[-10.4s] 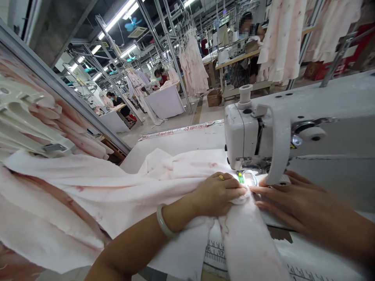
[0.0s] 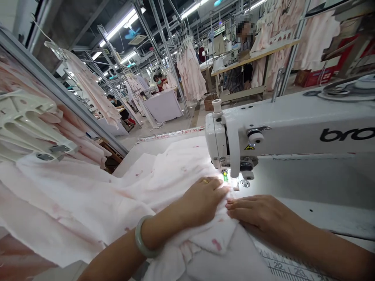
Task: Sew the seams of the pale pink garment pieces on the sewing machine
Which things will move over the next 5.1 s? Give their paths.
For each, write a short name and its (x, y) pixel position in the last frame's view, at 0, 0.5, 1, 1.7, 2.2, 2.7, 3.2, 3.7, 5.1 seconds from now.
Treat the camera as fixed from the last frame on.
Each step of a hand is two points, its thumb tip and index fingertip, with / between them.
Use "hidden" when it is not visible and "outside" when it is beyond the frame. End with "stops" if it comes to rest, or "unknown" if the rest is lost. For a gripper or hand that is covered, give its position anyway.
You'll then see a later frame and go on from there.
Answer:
left hand: (220, 197)/(230, 191) (218, 184)/(219, 189) (217, 195)/(222, 193) (231, 201)/(220, 199) (223, 199)/(225, 197) (226, 205)/(232, 199) (224, 194)/(225, 192) (223, 192)/(224, 191) (220, 191)/(222, 190)
right hand: (233, 210)/(229, 220) (232, 196)/(226, 203) (237, 193)/(230, 199) (237, 213)/(244, 223) (236, 213)/(242, 225) (240, 198)/(235, 201) (240, 191)/(234, 192) (240, 189)/(230, 188) (237, 190)/(235, 197)

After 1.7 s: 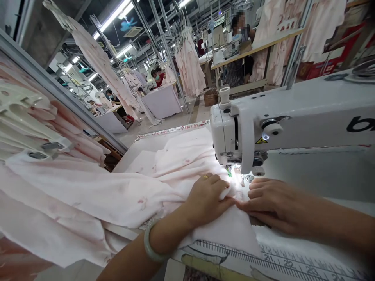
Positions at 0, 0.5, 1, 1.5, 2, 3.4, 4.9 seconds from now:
left hand: (235, 198)/(223, 196) (227, 196)/(229, 194) (230, 202)/(237, 196) (228, 191)/(228, 189) (227, 189)/(228, 188) (224, 188)/(226, 187) (226, 189)/(230, 188)
right hand: (244, 211)/(251, 221) (242, 211)/(248, 223) (246, 196)/(240, 198) (245, 188)/(239, 188) (246, 186)/(235, 185) (243, 187)/(240, 194) (250, 186)/(239, 193)

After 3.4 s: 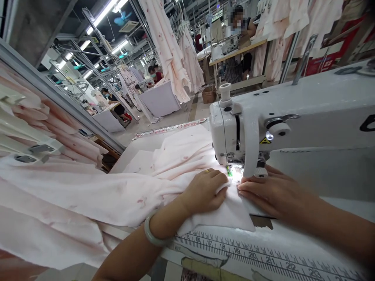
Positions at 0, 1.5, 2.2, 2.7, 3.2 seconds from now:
left hand: (224, 188)/(226, 187) (226, 189)/(230, 188) (226, 180)/(228, 182) (224, 185)/(228, 185) (209, 177)/(210, 182)
right hand: (244, 188)/(241, 194) (251, 186)/(240, 193) (246, 193)/(234, 193) (244, 193)/(241, 201) (247, 214)/(229, 215)

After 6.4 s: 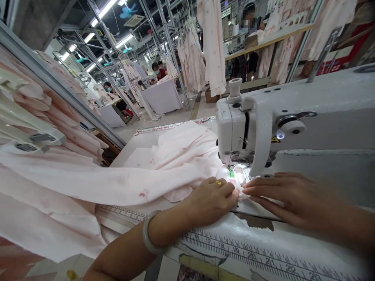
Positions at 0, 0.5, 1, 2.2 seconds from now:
left hand: (231, 196)/(231, 194) (230, 193)/(231, 194) (235, 195)/(232, 198) (221, 184)/(229, 178)

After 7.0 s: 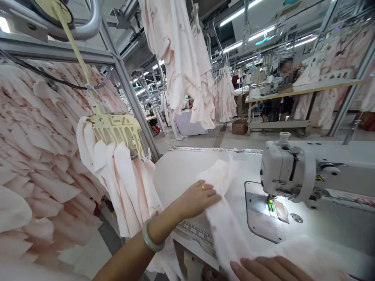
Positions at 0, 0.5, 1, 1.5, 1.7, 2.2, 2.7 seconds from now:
pale pink flat fabric piece: (226, 222) (218, 224) (216, 220) (224, 219) (225, 219) (228, 214) (226, 207)
left hand: (211, 199)/(219, 201) (202, 196)/(216, 203) (245, 214)/(253, 215) (256, 232)/(266, 221) (255, 230)/(266, 220) (258, 226)/(271, 224) (254, 213)/(269, 216)

